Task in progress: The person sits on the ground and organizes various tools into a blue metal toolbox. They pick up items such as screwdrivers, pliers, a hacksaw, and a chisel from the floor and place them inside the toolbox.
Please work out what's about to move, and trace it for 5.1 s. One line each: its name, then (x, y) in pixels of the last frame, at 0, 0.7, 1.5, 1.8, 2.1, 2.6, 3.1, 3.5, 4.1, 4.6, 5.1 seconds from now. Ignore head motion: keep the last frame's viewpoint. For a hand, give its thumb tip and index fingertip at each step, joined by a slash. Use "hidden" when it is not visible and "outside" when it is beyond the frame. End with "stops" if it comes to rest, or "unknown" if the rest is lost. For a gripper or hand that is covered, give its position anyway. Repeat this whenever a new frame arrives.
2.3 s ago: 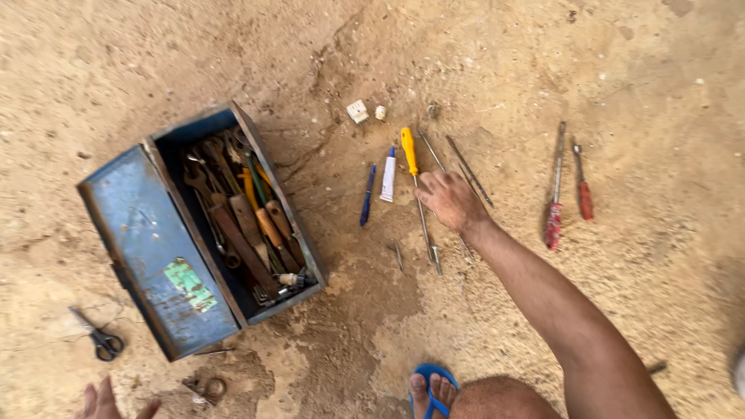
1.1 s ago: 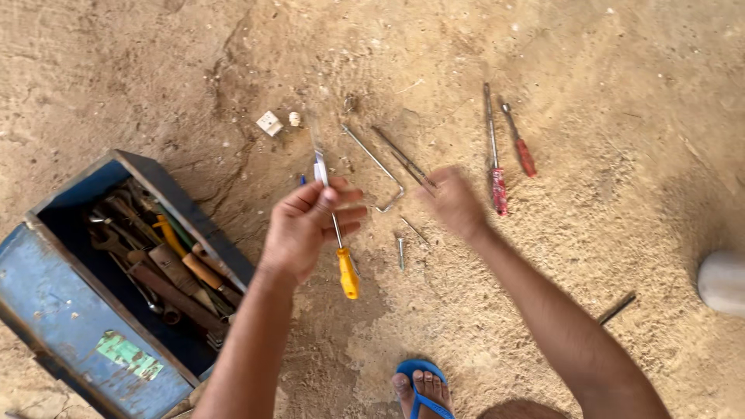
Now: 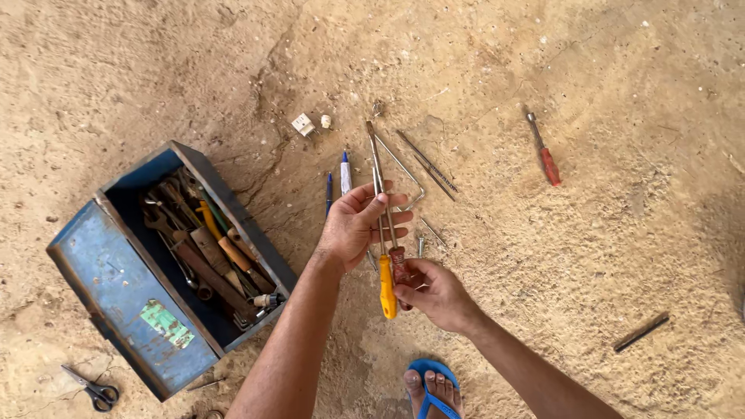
yellow-handled screwdriver: (383, 247) (367, 255) (373, 258) (366, 262) (363, 276) (331, 324) (340, 348) (312, 254) hidden hidden (249, 254)
large dark-red screwdriver: (392, 233) (381, 230) (377, 238) (369, 246) (361, 264) (310, 335) (301, 350) (267, 250) (263, 200) (271, 201) (258, 247)
red-handled nut driver: (542, 148) (545, 149) (382, 208) (367, 226) (347, 242) (251, 316) (242, 344) (215, 240) (249, 218) (248, 226) (246, 236)
left hand: (383, 194)/(393, 184) (376, 200)/(381, 181) (356, 202)/(367, 184) (368, 214)/(371, 200) (359, 220)/(362, 212) (277, 273)/(291, 259) (278, 324)/(288, 311) (299, 404)/(300, 345) (307, 397)/(311, 341) (304, 398)/(314, 339) (318, 382)/(311, 342)
right hand: (401, 289)/(394, 272) (519, 173)/(545, 153) (397, 246)/(396, 222) (388, 264)/(391, 234) (375, 257)/(376, 246) (327, 293)/(308, 311) (302, 343)/(307, 332) (256, 245)/(274, 238) (265, 228)/(282, 209) (289, 236)/(291, 219) (326, 244)/(319, 218)

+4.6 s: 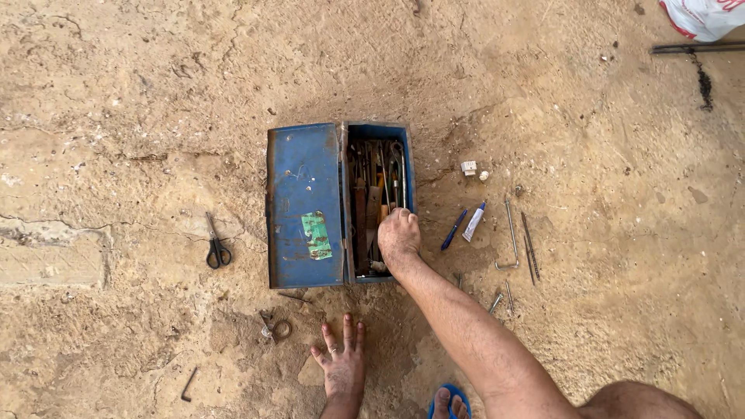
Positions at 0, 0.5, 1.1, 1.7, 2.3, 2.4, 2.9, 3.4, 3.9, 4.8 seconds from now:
large dark-red screwdriver: (404, 198) (404, 220) stops
long dark drill bit: (531, 244) (531, 244) (518, 233) (523, 235) (522, 219) (519, 234) (504, 242) (504, 251) (463, 265) (454, 261)
thin dark needle file: (529, 261) (524, 252) (520, 243) (522, 244) (510, 238) (508, 237) (492, 228) (480, 239) (458, 271) (455, 273)
thin metal nail: (510, 296) (510, 296) (510, 296) (510, 296) (510, 296) (510, 296) (510, 296) (510, 296) (510, 296) (494, 294)
left hand: (331, 367)/(359, 322) (339, 362)/(349, 325) (318, 368)/(329, 339) (394, 348)/(378, 318) (512, 230)/(531, 225) (515, 237)/(527, 232) (485, 222)/(486, 221) (472, 235)/(473, 237) (455, 256)/(459, 265) (447, 252)/(455, 257)
right hand: (392, 230)/(399, 219) (444, 248)/(443, 229) (516, 257)/(521, 257) (515, 258)/(518, 267) (513, 232)/(499, 231) (512, 234)/(497, 233) (505, 252)/(491, 242) (502, 240)/(489, 244) (466, 251)/(459, 253) (493, 297)/(500, 304)

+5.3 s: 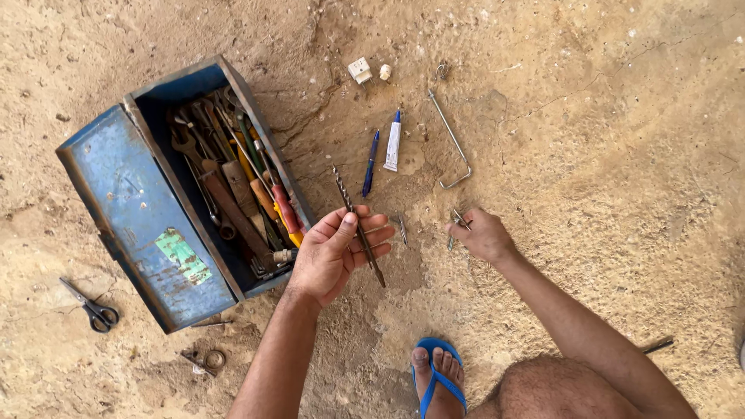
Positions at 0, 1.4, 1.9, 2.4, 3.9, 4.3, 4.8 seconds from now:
long dark drill bit: (359, 228) hidden outside outside outside outside (30, 365)
silver bolt: (452, 236) (264, 261) (246, 330) (138, 383) (226, 344) hidden hidden
left hand: (348, 215)/(367, 213) (256, 254)/(284, 229) (204, 297)/(230, 274) (167, 327)/(206, 305) (220, 298)/(246, 273) (270, 278)/(288, 256) (308, 360)/(285, 300)
right hand: (450, 229)/(465, 233) (290, 258)/(306, 259) (257, 276)/(253, 276) (220, 340)/(188, 352) (245, 304)/(252, 277) (281, 295)/(288, 278) (249, 222)/(250, 223)

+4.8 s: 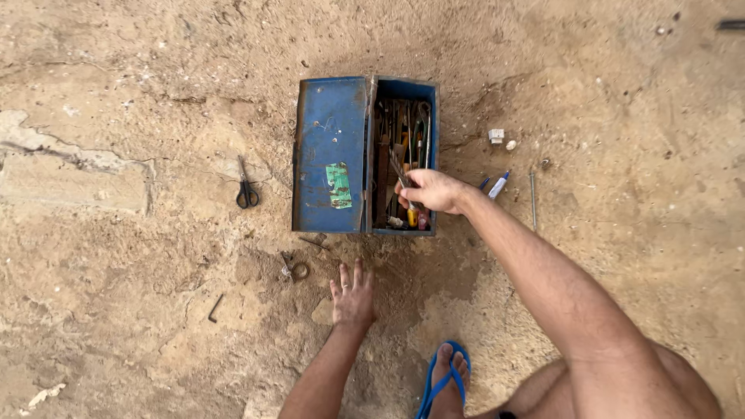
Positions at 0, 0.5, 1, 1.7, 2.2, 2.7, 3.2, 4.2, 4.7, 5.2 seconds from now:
long dark drill bit: (405, 182) (395, 193) (412, 183) (465, 210) (475, 217) (423, 143) (416, 137) stops
thin dark needle file: hidden hidden hidden hidden hidden (683, 48) (497, 150) hidden hidden hidden
silver bolt: hidden hidden (410, 187) (470, 184) (476, 174) (482, 166) (488, 157) hidden hidden hidden
left hand: (367, 318)/(369, 266) (341, 310)/(370, 273) (352, 312)/(372, 271) (451, 258)/(460, 264) (438, 266)/(447, 272) (424, 166)/(422, 165) (413, 241)/(401, 243) (352, 307)/(376, 267) (354, 308)/(374, 267) (364, 306)/(374, 264)
right hand: (403, 194)/(399, 195) (396, 203)/(398, 207) (408, 170)/(397, 181) (473, 152)/(460, 157) (547, 83)/(537, 93) (648, 67)/(638, 71) (504, 117)/(475, 139) (398, 226)/(396, 225) (413, 209)/(413, 214) (354, 248)/(355, 233)

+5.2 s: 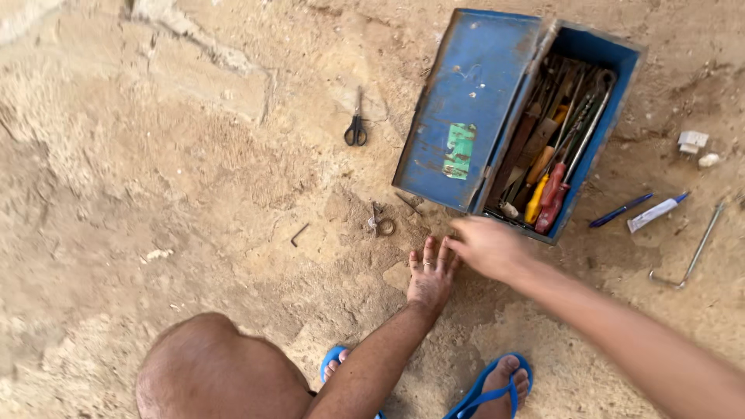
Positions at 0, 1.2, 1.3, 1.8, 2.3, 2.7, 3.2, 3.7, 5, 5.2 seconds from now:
small dark drill bit: (409, 204) hidden hidden (345, 198) (306, 154) (289, 175) (281, 178) (275, 187) (326, 196) (328, 197)
small rusty metal rod: (375, 218) hidden hidden (362, 204) (339, 196) (317, 187) (310, 192) (306, 200) hidden hidden
left hand: (430, 294)/(455, 255) (294, 178)/(268, 127) (301, 178)/(291, 143) (339, 193)/(347, 176) (302, 157)/(321, 150) (282, 166)/(302, 157) (274, 166)/(295, 158) (272, 167)/(292, 158) (329, 196)/(331, 203) (328, 201)/(326, 206)
right hand: (446, 243)/(451, 223) (366, 209)/(375, 209) (364, 208)/(370, 211) (346, 184)/(351, 182) (369, 227)/(373, 208) (365, 229)/(381, 211) (326, 220)/(329, 209) (282, 230)/(281, 220) (525, 211)/(531, 209) (499, 217)/(505, 217)

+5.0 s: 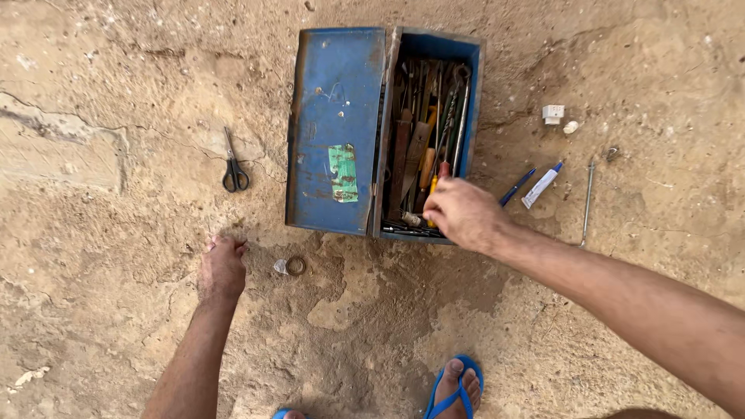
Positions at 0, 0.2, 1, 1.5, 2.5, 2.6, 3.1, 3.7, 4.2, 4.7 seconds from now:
left hand: (241, 243)/(246, 249) (243, 247)/(243, 253) (239, 244)/(239, 252) (257, 230)/(275, 229) (362, 342)/(350, 274) (354, 346)/(355, 271) (336, 302)/(366, 266) (324, 302)/(363, 266) (327, 303)/(365, 268) (345, 298)/(369, 262)
right hand: (422, 221)/(429, 217) (407, 229)/(414, 227) (423, 193)/(414, 187) (452, 302)/(435, 288) (425, 227)/(421, 224) (451, 203)/(444, 204) (472, 198)/(463, 196) (399, 88)/(406, 92) (453, 62)/(437, 76) (473, 113)/(464, 90)

